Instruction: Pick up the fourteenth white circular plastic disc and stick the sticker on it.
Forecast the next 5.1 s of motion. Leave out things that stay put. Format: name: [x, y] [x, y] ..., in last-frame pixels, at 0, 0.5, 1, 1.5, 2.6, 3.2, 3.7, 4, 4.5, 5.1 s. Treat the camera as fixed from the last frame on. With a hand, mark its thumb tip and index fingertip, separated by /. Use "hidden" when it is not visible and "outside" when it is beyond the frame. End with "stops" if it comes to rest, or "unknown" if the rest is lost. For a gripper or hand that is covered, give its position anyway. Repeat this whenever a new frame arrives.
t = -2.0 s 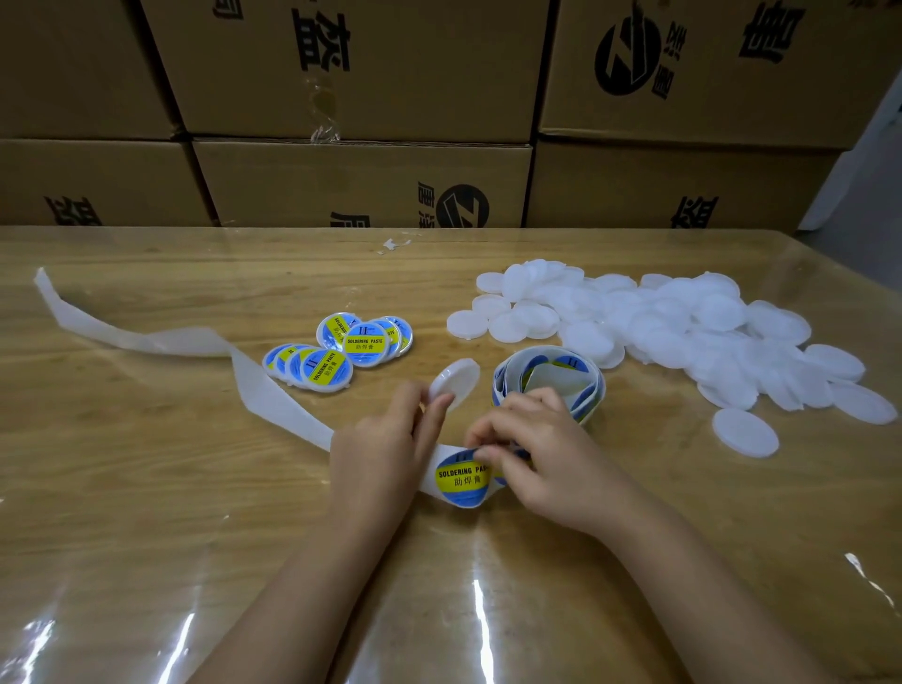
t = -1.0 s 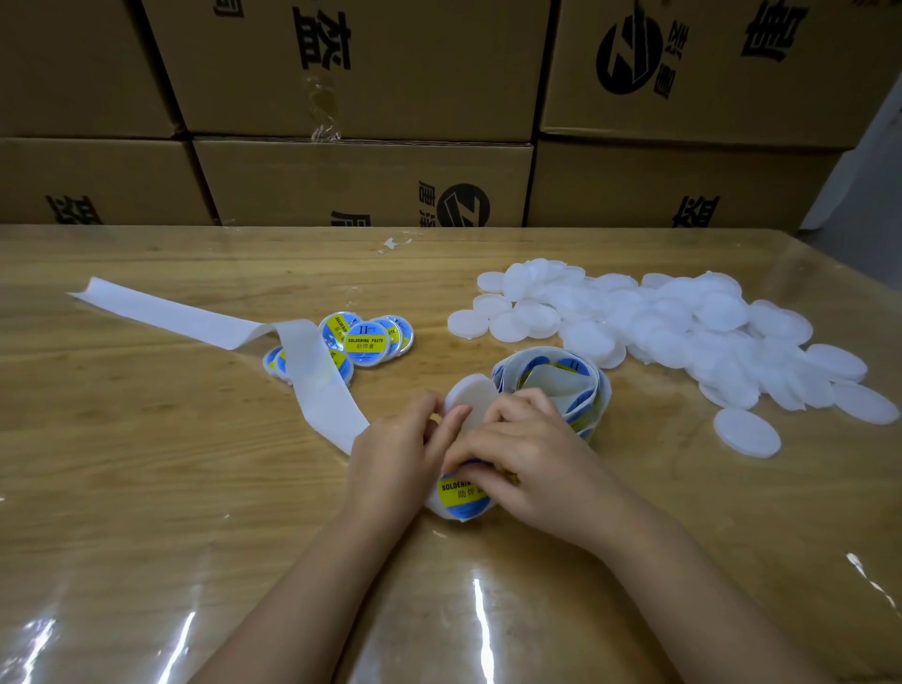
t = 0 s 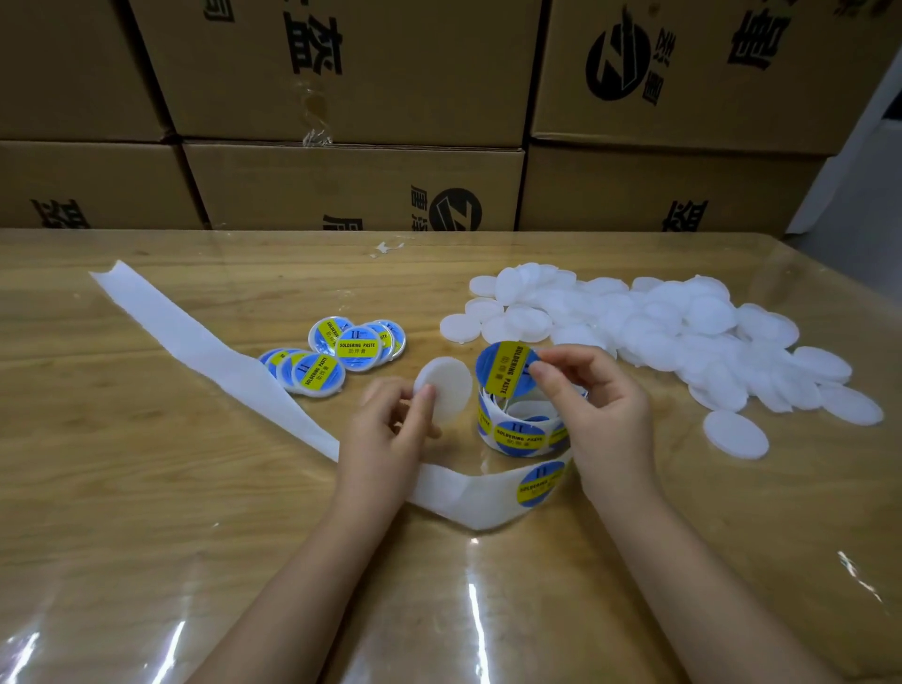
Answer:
white plastic disc: [443, 388] [476, 395] [478, 396] [478, 398] [484, 404] [481, 392] [479, 391] [488, 398] [504, 417] [500, 416]
round blue and yellow sticker: [507, 369] [491, 392] [487, 399] [485, 400] [490, 406] [484, 390] [480, 391] [490, 398] [505, 418] [503, 415]
left hand: [427, 390]/[435, 406] [464, 407]/[482, 398] [468, 409]/[487, 403] [468, 412]/[485, 405] [476, 420]/[486, 418] [463, 410]/[482, 402] [453, 399]/[480, 397] [466, 403]/[490, 402] [474, 421]/[491, 429] [468, 408]/[492, 433]
right hand: [530, 365]/[533, 360] [512, 377]/[512, 377] [505, 382]/[506, 380] [501, 381]/[506, 379] [500, 385]/[510, 386] [473, 404]/[489, 361] [505, 385]/[492, 358] [523, 371]/[507, 371] [504, 382]/[530, 398] [463, 415]/[505, 391]

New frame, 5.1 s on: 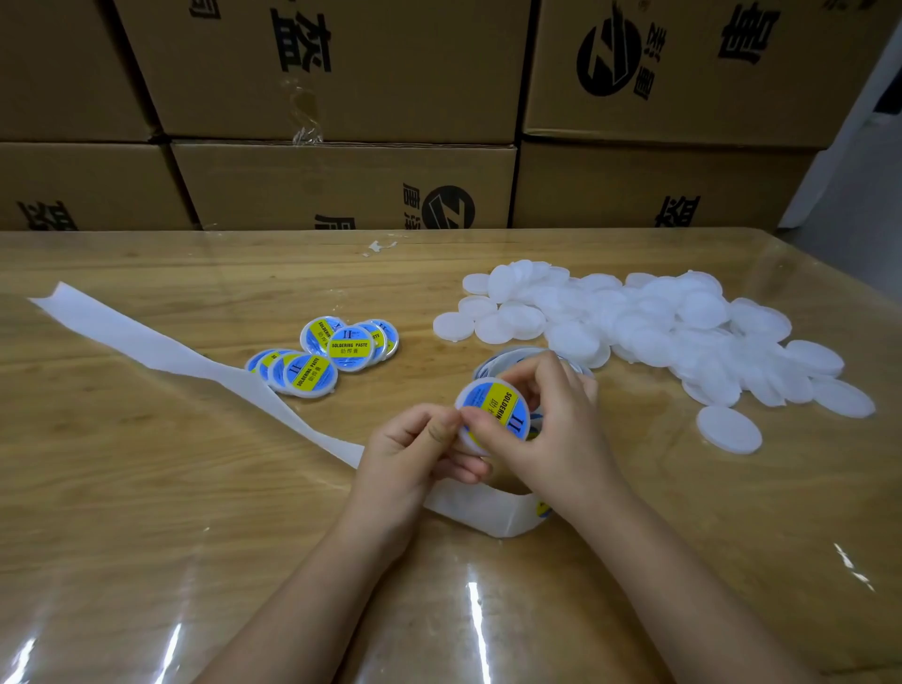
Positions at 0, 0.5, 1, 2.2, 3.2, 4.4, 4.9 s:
white plastic disc: [492, 415] [474, 401] [471, 408] [457, 421] [465, 400] [476, 417] [368, 387]
round blue and yellow sticker: [495, 413] [474, 401] [471, 408] [457, 421] [465, 400] [476, 417] [370, 387]
left hand: [459, 407]/[483, 432] [466, 403]/[464, 410] [456, 406]/[470, 410] [438, 390]/[454, 424] [472, 418]/[450, 383] [464, 403]/[457, 365] [364, 351]/[370, 349]
right hand: [455, 414]/[497, 389] [462, 407]/[484, 375] [477, 393]/[484, 375] [438, 444]/[454, 382] [469, 402]/[472, 363] [484, 384]/[487, 392] [596, 351]/[577, 355]

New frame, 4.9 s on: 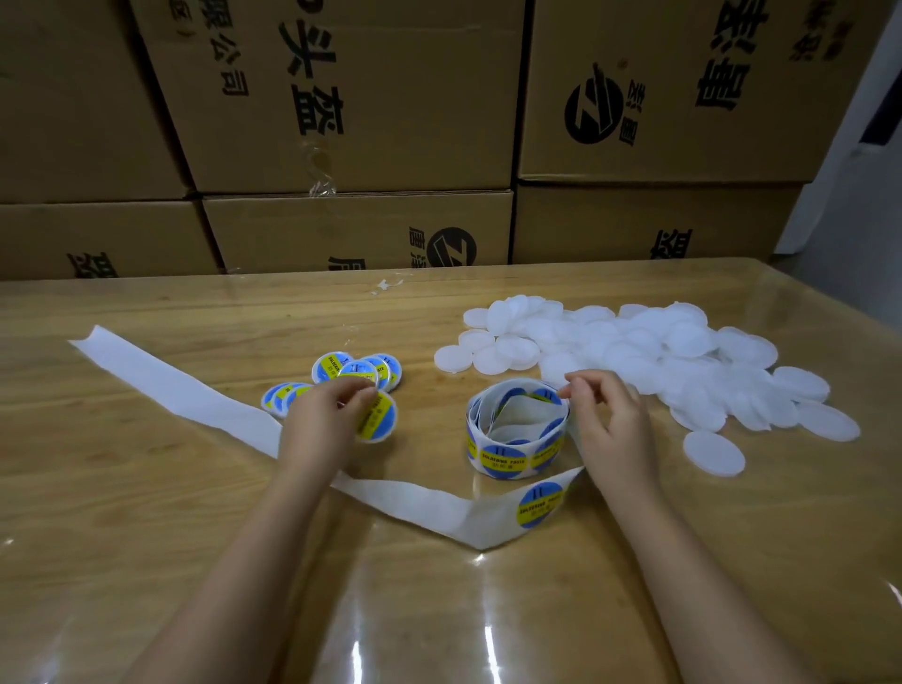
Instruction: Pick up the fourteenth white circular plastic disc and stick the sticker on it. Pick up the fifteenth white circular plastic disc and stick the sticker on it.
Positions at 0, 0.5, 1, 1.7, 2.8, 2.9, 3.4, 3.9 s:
white plastic disc: [371, 416] [357, 421] [350, 408] stops
round blue and yellow sticker: [372, 416] [358, 420] [350, 406] stops
round blue and yellow sticker: [540, 505] [540, 505] [540, 505] [479, 500] [455, 490] stops
left hand: [368, 383]/[374, 381] [351, 396]/[345, 392] [352, 413]/[350, 401] [319, 562]/[309, 550] [458, 470]/[457, 475] [454, 468]/[456, 474] [454, 444]/[453, 466] [458, 444]/[454, 470]
right hand: [578, 380]/[561, 383] [559, 392]/[542, 393] [538, 408]/[528, 390] [552, 393]/[548, 432] [613, 399]/[600, 377] [603, 405]/[585, 371] [579, 379]/[569, 382] [600, 371]/[601, 366]

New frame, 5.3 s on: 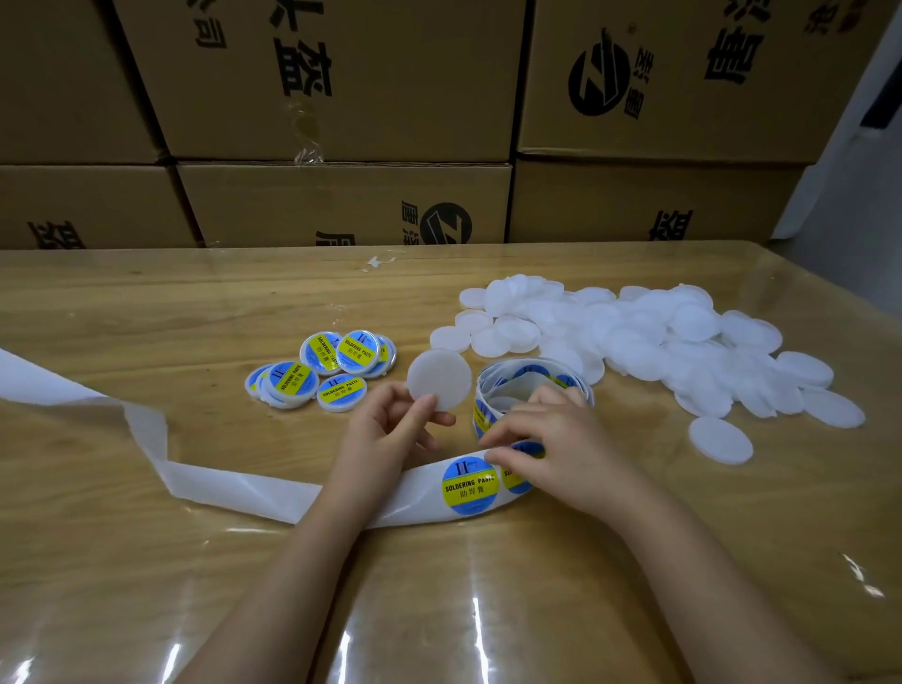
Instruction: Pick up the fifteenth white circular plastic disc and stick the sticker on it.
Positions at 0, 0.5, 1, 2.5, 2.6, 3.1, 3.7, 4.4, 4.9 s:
white plastic disc: [438, 379] [433, 388] [459, 403] [441, 383] [438, 389] [464, 398] [475, 406] stops
round blue and yellow sticker: [469, 485] [461, 475] [465, 491] [476, 454] [474, 422] [486, 394] [480, 409] stops
left hand: [429, 397]/[428, 405] [434, 399]/[427, 416] [460, 411]/[451, 430] [431, 394]/[437, 413] [427, 395]/[440, 400] [455, 409]/[471, 405] [463, 416]/[477, 411] [466, 421]/[481, 414] [469, 423]/[480, 416]
right hand: [478, 446]/[473, 441] [474, 436]/[476, 444] [462, 464]/[453, 471] [481, 423]/[474, 422] [497, 409]/[487, 403] [510, 384]/[502, 380] [497, 395]/[493, 388] stops

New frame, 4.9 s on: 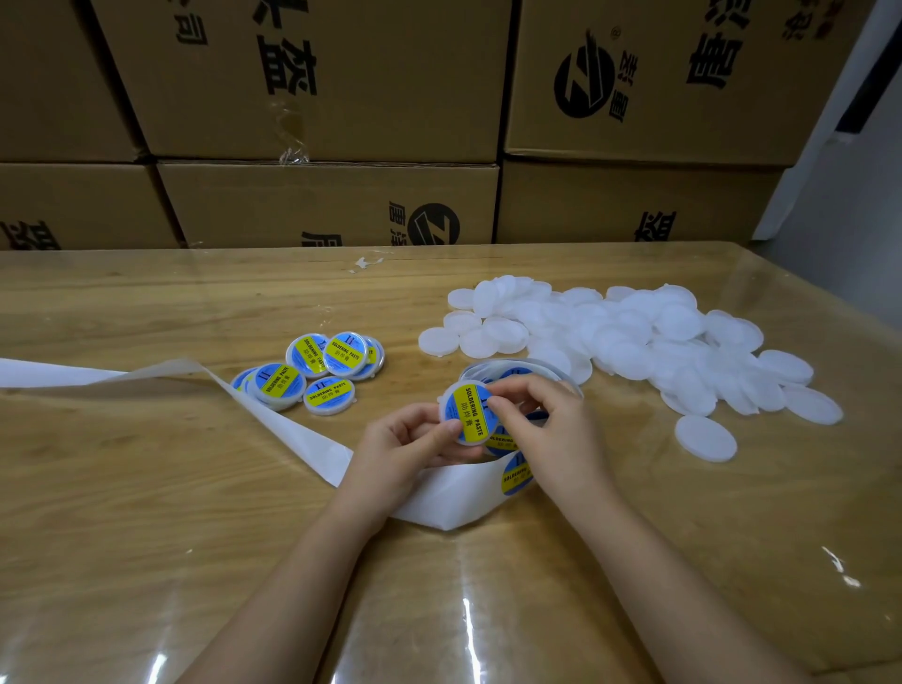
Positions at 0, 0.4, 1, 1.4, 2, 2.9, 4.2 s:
white plastic disc: [468, 412] [468, 413] [468, 414] [468, 412] [455, 396] [457, 396] [445, 386]
round blue and yellow sticker: [472, 413] [472, 414] [471, 415] [470, 413] [456, 396] [457, 396] [445, 386]
left hand: [458, 425]/[469, 418] [459, 425]/[469, 418] [460, 427]/[470, 420] [461, 426]/[469, 420] [427, 399]/[460, 401] [429, 402]/[462, 413] [417, 395]/[447, 397]
right hand: [489, 397]/[484, 396] [489, 396]/[486, 397] [487, 398]/[491, 399] [486, 400]/[494, 383] [489, 391]/[479, 385] [451, 417]/[445, 412] [479, 397]/[471, 421]

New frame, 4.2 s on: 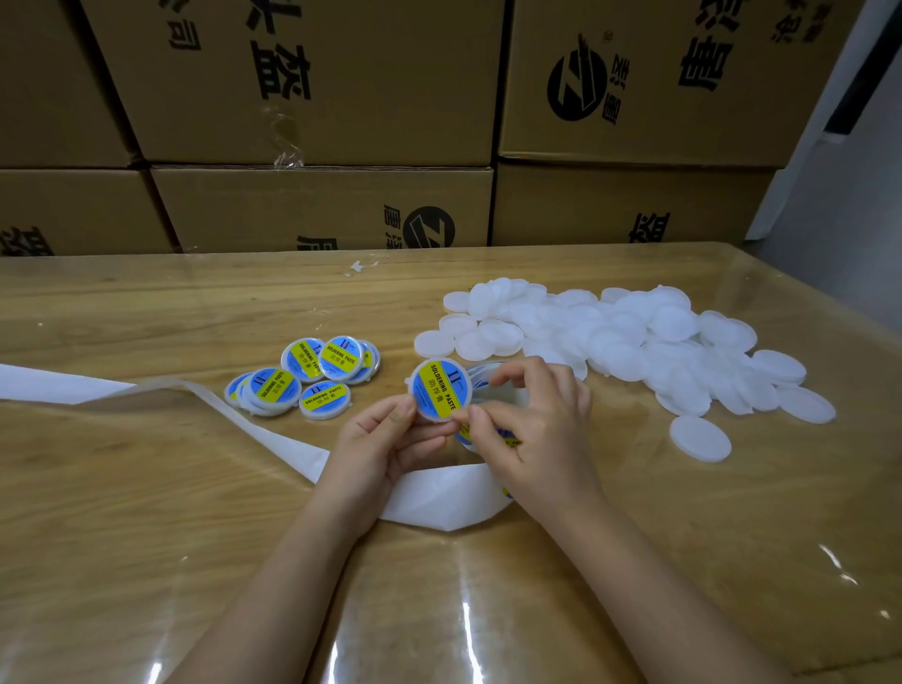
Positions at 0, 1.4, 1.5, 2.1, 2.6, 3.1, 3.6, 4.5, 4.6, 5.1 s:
white plastic disc: [440, 389] [452, 405] [455, 405] [472, 418] [484, 423] [459, 411] [451, 411] [452, 412] [452, 415] [458, 422]
round blue and yellow sticker: [440, 389] [452, 405] [455, 405] [472, 418] [484, 421] [459, 411] [451, 411] [452, 412] [452, 415] [458, 422]
left hand: [413, 399]/[443, 400] [445, 427]/[454, 405] [447, 426]/[457, 402] [465, 431]/[473, 404] [465, 435]/[478, 415] [450, 423]/[459, 407] [447, 420]/[440, 380] [445, 420]/[442, 389] [444, 420]/[440, 390] [449, 419]/[451, 385]
right hand: [474, 400]/[466, 424] [469, 401]/[461, 370] [476, 397]/[466, 374] [487, 388]/[503, 410] [445, 413]/[505, 415] [473, 397]/[467, 374] [452, 417]/[452, 368] [444, 421]/[451, 370] [452, 416]/[450, 371] [474, 401]/[463, 385]

